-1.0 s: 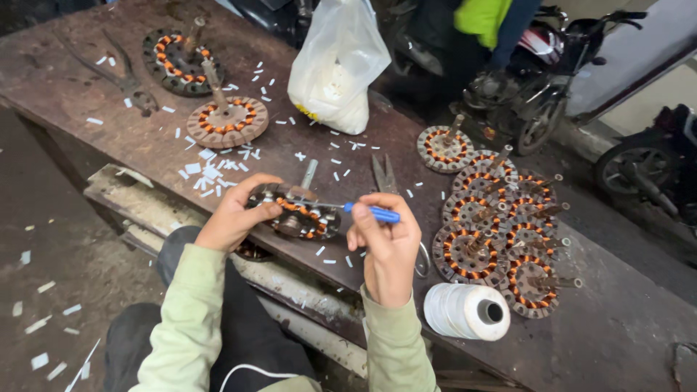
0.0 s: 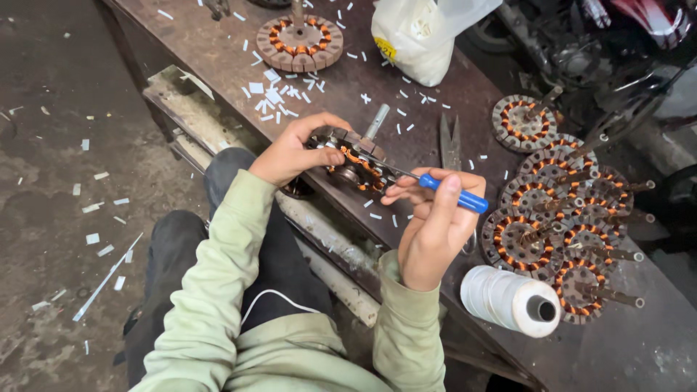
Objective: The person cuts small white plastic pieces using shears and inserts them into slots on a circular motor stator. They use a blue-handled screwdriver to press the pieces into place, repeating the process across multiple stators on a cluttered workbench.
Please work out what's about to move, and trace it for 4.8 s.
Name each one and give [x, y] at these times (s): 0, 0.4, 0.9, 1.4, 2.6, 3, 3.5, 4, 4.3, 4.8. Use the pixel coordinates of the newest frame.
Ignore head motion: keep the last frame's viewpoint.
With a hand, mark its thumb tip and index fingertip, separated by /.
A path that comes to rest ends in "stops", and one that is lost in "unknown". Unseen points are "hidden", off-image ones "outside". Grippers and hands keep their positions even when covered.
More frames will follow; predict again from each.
copper-wound motor stator with silver shaft: [353, 160] [352, 162] [375, 146] [361, 141] [385, 147] [382, 158] [381, 156] [385, 156] [390, 159] [398, 158]
blue-handled screwdriver: [438, 186] [430, 183] [433, 190] [417, 192] hidden hidden hidden hidden hidden hidden
small white plastic piece: hidden hidden hidden hidden [415, 116] [408, 159] [402, 163] [407, 163] [412, 167] [404, 169]
left hand: [341, 157]/[349, 132] [344, 159]/[351, 136] [385, 128]/[376, 111] [272, 97]/[267, 82] [395, 126]/[390, 110] [381, 162]/[388, 139] [385, 166]/[392, 145] [394, 171]/[401, 147] [399, 175]/[404, 152] [402, 171]/[413, 148]
right hand: [457, 179]/[441, 175] [449, 175]/[438, 174] [426, 189]/[425, 173] [403, 178]/[418, 164] [420, 122]/[425, 114] [419, 176]/[418, 168] [410, 175]/[412, 173] [413, 182]/[411, 168] [416, 192]/[413, 179] [398, 181]/[402, 170]

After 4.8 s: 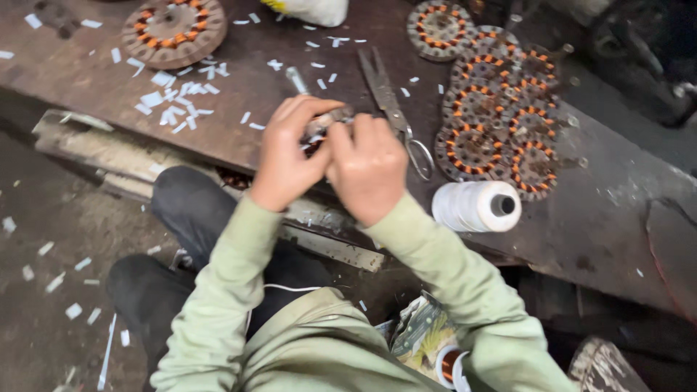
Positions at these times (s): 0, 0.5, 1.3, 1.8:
copper-wound motor stator with silver shaft: [327, 124] [324, 135] [323, 169] [328, 165]
left hand: [336, 136]/[336, 109] [330, 144]/[319, 119] [326, 189]/[320, 161] [319, 184]/[325, 159]
right hand: [336, 146]/[335, 135] [344, 147]/[366, 104] [314, 197]/[336, 154] [317, 106]/[314, 88]

